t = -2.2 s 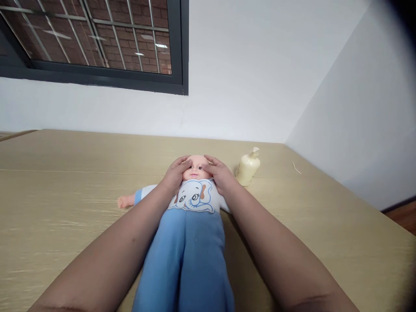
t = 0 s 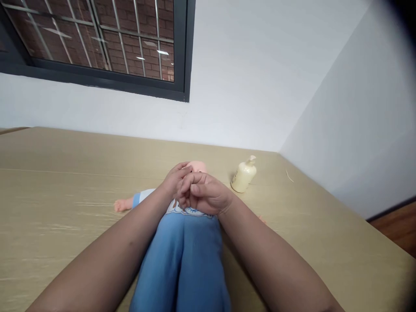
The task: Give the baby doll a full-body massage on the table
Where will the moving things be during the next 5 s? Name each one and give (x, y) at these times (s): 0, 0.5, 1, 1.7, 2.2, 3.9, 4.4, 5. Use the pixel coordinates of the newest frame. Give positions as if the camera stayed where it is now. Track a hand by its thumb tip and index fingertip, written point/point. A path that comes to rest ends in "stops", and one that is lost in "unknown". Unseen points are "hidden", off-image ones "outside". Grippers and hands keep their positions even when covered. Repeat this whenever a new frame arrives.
right hand: (193, 188)/(185, 192) (189, 183)/(189, 189) (194, 235)/(198, 209) (196, 242)/(196, 210) (200, 168)/(206, 162) (200, 168)/(201, 163) (209, 164)/(209, 156) (199, 169)/(204, 161)

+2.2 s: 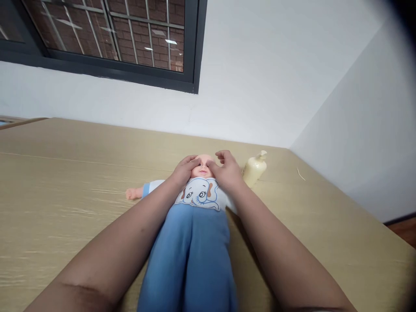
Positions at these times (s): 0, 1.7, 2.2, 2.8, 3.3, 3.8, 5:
right hand: (208, 161)/(215, 155) (208, 161)/(209, 156) (217, 158)/(217, 150) (206, 162)/(212, 155) (212, 163)/(212, 156) (207, 164)/(211, 156) (209, 162)/(210, 157)

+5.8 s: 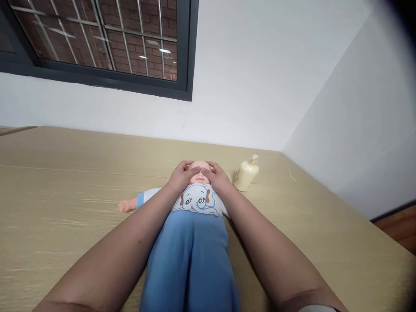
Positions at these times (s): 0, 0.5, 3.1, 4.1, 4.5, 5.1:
left hand: (201, 168)/(196, 164) (197, 168)/(196, 164) (202, 178)/(200, 167) stops

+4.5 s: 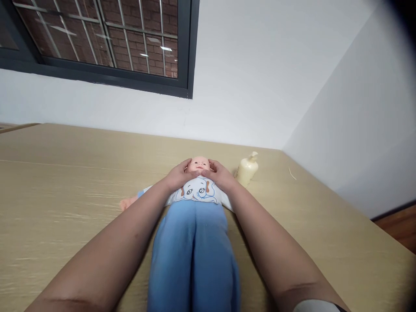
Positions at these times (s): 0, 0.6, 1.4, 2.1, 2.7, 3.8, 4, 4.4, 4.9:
left hand: (202, 170)/(200, 163) (201, 173)/(201, 163) (200, 174)/(197, 160) (200, 173)/(197, 160) (196, 171)/(197, 161) (196, 168)/(192, 160) (192, 163)/(192, 160) (191, 160)/(187, 154) (235, 142)/(240, 151)

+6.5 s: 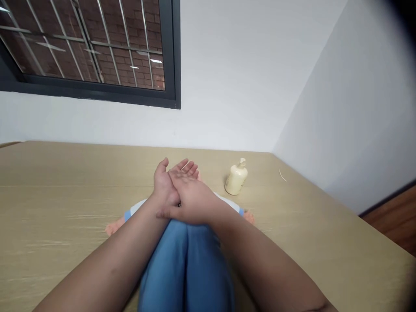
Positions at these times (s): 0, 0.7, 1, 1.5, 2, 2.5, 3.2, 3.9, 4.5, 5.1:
baby doll in blue and white outfit: (188, 232) (188, 232) (188, 232) (188, 232) (188, 232) (188, 232) (188, 232) (188, 232) (188, 232) (184, 224)
left hand: (166, 157)/(186, 158) (156, 152)/(178, 151) (164, 153)/(185, 154) (147, 151)/(167, 148) (165, 155)/(186, 155) (152, 152)/(174, 150) (150, 151)/(173, 152) (160, 156)/(180, 159) (162, 155)/(179, 160) (175, 195)/(178, 189)
right hand: (153, 214)/(168, 171) (145, 224)/(159, 174) (154, 207)/(169, 169) (141, 224)/(152, 184) (151, 208)/(168, 171) (139, 225)/(156, 176) (144, 217)/(157, 178) (151, 208)/(167, 184) (162, 196)/(166, 174) outside/(160, 296)

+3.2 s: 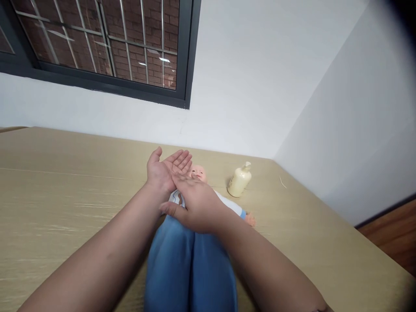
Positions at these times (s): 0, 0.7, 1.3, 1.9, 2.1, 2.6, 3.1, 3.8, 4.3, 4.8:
baby doll in blue and white outfit: (190, 236) (190, 236) (190, 236) (189, 220) (185, 219) (193, 222) (195, 217) (192, 224) (187, 224) (192, 224)
left hand: (162, 147)/(182, 150) (171, 153)/(189, 157) (174, 152)/(189, 158) (182, 192)/(185, 187) (184, 194)/(187, 187) (183, 195)/(187, 187) (213, 286)/(235, 250) (188, 201)/(194, 188) stops
right hand: (158, 208)/(169, 174) (163, 201)/(176, 180) (173, 191)/(176, 171) (189, 303)/(171, 284) (190, 268)/(175, 239) (211, 198)/(205, 190) (212, 198)/(204, 192) (211, 201)/(204, 193) (191, 265)/(178, 225) (201, 216)/(198, 193)

